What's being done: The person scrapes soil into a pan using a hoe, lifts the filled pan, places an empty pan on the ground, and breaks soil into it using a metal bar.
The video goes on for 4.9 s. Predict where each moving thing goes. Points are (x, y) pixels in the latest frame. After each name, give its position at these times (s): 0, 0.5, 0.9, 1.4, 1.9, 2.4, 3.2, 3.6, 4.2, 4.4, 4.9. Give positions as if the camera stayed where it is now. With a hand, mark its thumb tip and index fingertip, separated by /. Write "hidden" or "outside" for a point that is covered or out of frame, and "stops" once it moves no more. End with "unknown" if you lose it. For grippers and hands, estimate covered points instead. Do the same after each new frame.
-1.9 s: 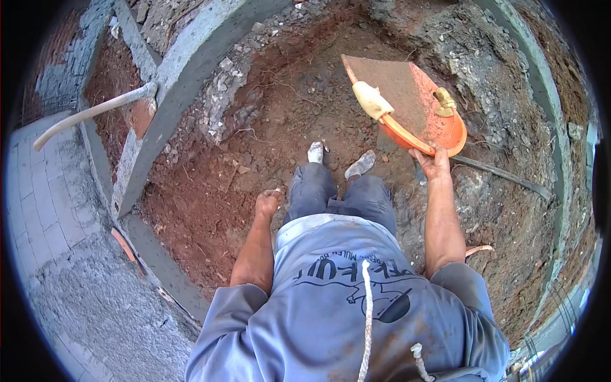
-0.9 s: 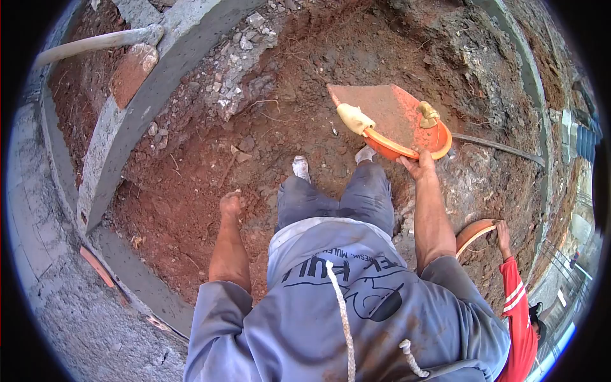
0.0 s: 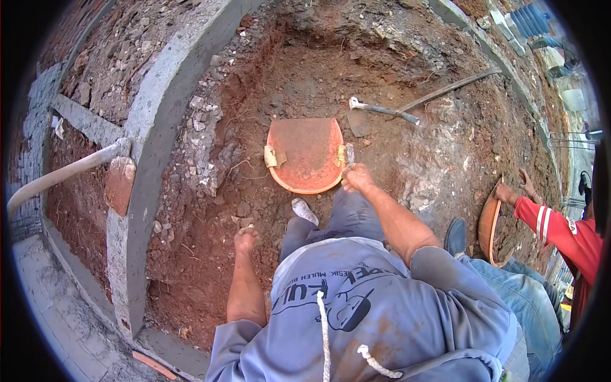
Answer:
short-handled hoe: (380, 111) (380, 111) (380, 111) (380, 111) (380, 111) (388, 86) (470, 12) (459, 12) (427, 12) (371, 40) (309, 75)
left hand: (251, 225)/(252, 228) (252, 221)/(253, 223) (263, 226)/(265, 230) (256, 209)/(258, 213) (308, 150)/(306, 156) (323, 125)/(318, 130) (325, 104)/(324, 110) (327, 124)/(325, 130) (326, 123)/(326, 129) (329, 152)/(329, 156) (343, 209)/(344, 213)
right hand: (343, 171)/(344, 173) (393, 166)/(392, 165) (406, 163)/(406, 165) (430, 141)/(425, 146) (424, 113)/(428, 117) (407, 89)/(409, 91) (508, 28)/(507, 26) (499, 23)/(499, 22) outside (400, 16)/(398, 13) (335, 59)/(332, 56)

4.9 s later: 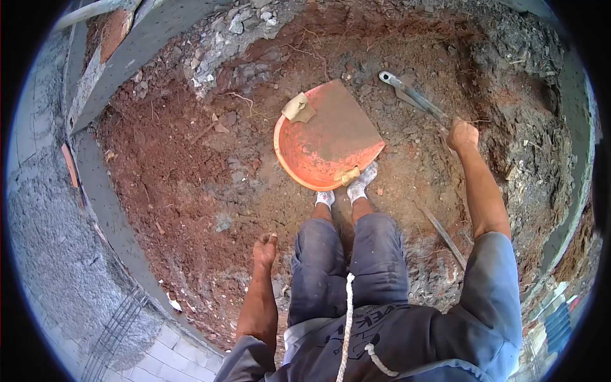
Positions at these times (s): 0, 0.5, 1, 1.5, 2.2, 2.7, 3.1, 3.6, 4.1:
long metal digging bar: (444, 236) (444, 236) (444, 236) (469, 268) (475, 295) hidden hidden hidden (27, 226)
left hand: (273, 234)/(273, 235) (262, 160)/(259, 158) (265, 170)/(263, 169) (347, 167)/(344, 163) (315, 206)/(305, 199) (350, 216)/(328, 163) unknown
right hand: (454, 133)/(457, 125) (454, 151)/(458, 126) (400, 244)/(409, 242) (493, 306)/(486, 306) (511, 271)/(504, 278) unknown

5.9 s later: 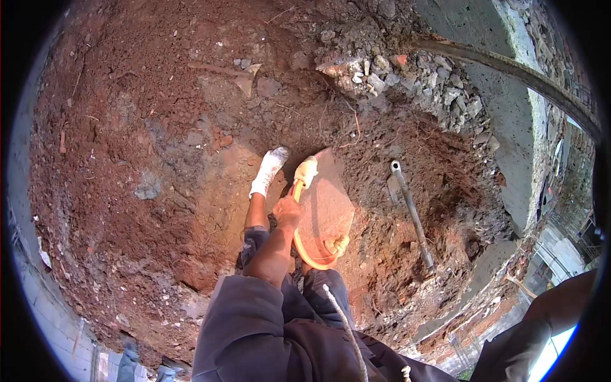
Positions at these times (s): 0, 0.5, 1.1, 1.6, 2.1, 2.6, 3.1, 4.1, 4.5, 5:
long metal digging bar: hidden hidden hidden hidden hidden (559, 309) outside (545, 31) hidden (524, 362)

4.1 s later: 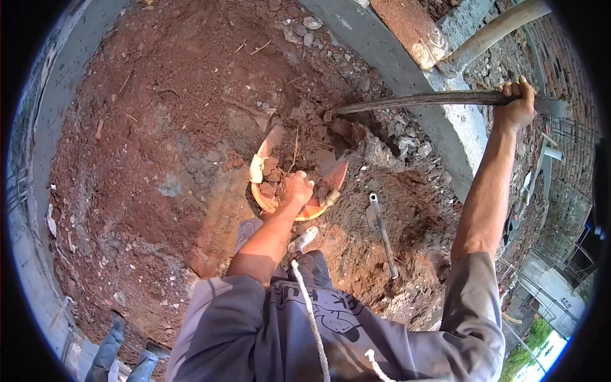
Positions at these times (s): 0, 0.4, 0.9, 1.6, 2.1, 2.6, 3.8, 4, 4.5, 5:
long metal digging bar: (449, 97) (453, 162) (444, 312) (487, 194) (472, 293) (529, 276) (488, 340) (513, 346) (474, 243) (426, 260)
left hand: (311, 182)/(303, 174) (383, 146)/(382, 123) (410, 251)/(393, 247) (444, 137)/(428, 131) (416, 181)/(397, 175) unknown
right hand: (524, 82)/(523, 89) (507, 166)/(508, 171) (501, 355)/(501, 352) (573, 287)/(555, 296) (522, 374)/(521, 373) unknown

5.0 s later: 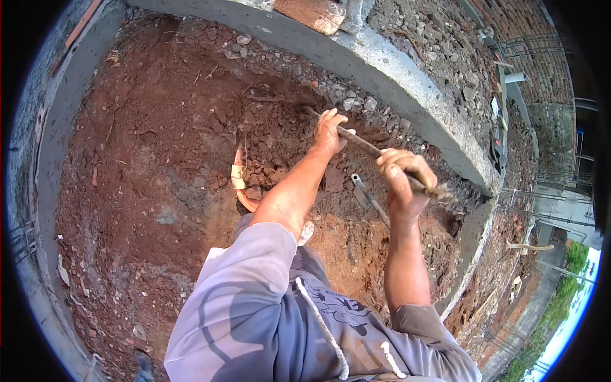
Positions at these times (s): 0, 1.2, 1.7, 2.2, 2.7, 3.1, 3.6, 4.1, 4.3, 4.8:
long metal digging bar: (370, 150) (409, 153) (411, 142) (425, 238) (403, 289) (385, 280) (382, 272) stops
left hand: (349, 137)/(340, 125) (382, 142)/(380, 132) (296, 201)/(290, 196) (239, 165)/(235, 166) (267, 207)/(264, 207) (339, 240)/(331, 234) (314, 246)/(307, 243) (247, 218)/(237, 216) (232, 192)/(222, 191) (239, 170)/(232, 166)
right hand: (397, 160)/(400, 164) (464, 147)/(462, 153) (456, 139)/(455, 143) (487, 267)/(482, 272) (451, 300)/(450, 302) (420, 298)/(417, 299) (370, 273)/(368, 272) (384, 234)/(382, 235) (349, 202)/(350, 205) (312, 180)/(317, 177)

